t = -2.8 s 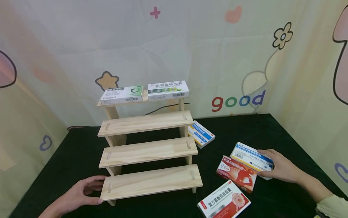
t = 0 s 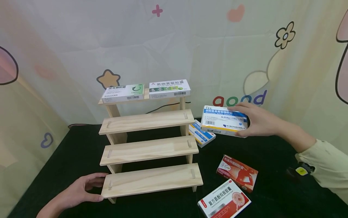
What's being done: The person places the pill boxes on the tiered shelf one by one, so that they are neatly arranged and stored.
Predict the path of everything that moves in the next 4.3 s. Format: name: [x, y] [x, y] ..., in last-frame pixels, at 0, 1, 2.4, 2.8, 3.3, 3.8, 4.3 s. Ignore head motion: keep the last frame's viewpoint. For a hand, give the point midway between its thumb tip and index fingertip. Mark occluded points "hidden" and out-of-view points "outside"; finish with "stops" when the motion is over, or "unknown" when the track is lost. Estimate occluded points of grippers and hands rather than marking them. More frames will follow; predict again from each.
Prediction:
blue and white pill box: [225, 121] [201, 118] [155, 122] [142, 123] [132, 123] [129, 121] [126, 122]
right hand: [229, 120] [207, 117] [165, 120] [154, 121] [145, 122] [142, 120] [139, 121]

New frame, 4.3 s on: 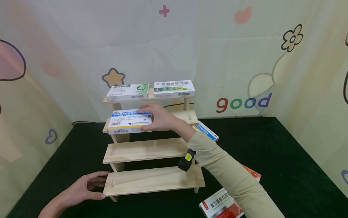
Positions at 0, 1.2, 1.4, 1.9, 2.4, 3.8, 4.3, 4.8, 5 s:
right hand: [143, 120] [151, 121] [159, 121] [187, 120] [204, 122] [205, 133] [206, 136] stops

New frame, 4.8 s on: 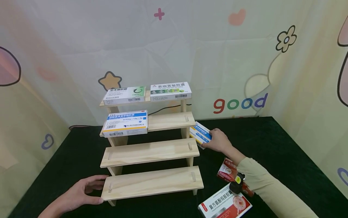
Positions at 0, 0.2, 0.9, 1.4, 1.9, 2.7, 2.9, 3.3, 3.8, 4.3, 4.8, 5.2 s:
blue and white pill box: [200, 134] [201, 133] [203, 131] [208, 126] [210, 127] [214, 123] [216, 121] [217, 116] [216, 114] [206, 117] [195, 118] [188, 117]
right hand: [205, 136] [206, 136] [209, 132] [214, 128] [218, 129] [224, 124] [226, 122] [228, 118] [227, 115] [219, 118] [208, 117] [201, 117]

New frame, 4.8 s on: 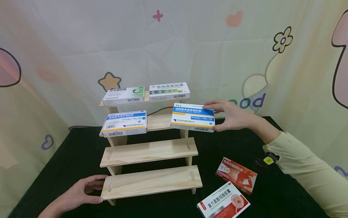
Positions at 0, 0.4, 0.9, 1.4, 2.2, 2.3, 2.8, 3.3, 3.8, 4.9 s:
blue and white pill box: [193, 117] [186, 116] [177, 118] [173, 119] stops
right hand: [206, 117] [199, 116] [191, 117] [187, 117] [185, 118] [185, 118] [185, 117] [185, 117] [192, 114] [220, 129]

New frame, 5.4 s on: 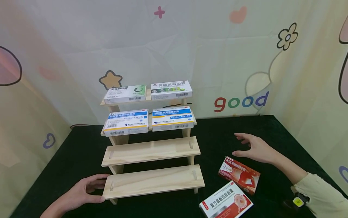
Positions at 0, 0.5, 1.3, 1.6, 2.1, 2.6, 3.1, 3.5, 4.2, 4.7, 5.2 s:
red and orange pill box: [239, 175] [239, 175] [239, 175] [239, 174] [239, 174] [239, 167] [237, 159] [231, 152] [218, 149] [207, 148] [193, 149]
right hand: [232, 141] [236, 151] [242, 170] [242, 172] [242, 172] [243, 165] [241, 156] [236, 149] [223, 144] [213, 144] [201, 145]

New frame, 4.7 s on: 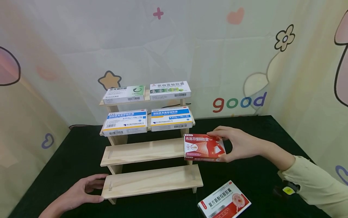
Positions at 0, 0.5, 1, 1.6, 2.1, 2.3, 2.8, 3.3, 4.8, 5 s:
red and orange pill box: [205, 148] [192, 149] [179, 152] [158, 159] [148, 157] [144, 157] [136, 156] [129, 156] [123, 156] [123, 156]
right hand: [211, 144] [200, 144] [188, 146] [170, 151] [161, 151] [158, 150] [152, 150] [146, 149] [140, 150] [140, 150]

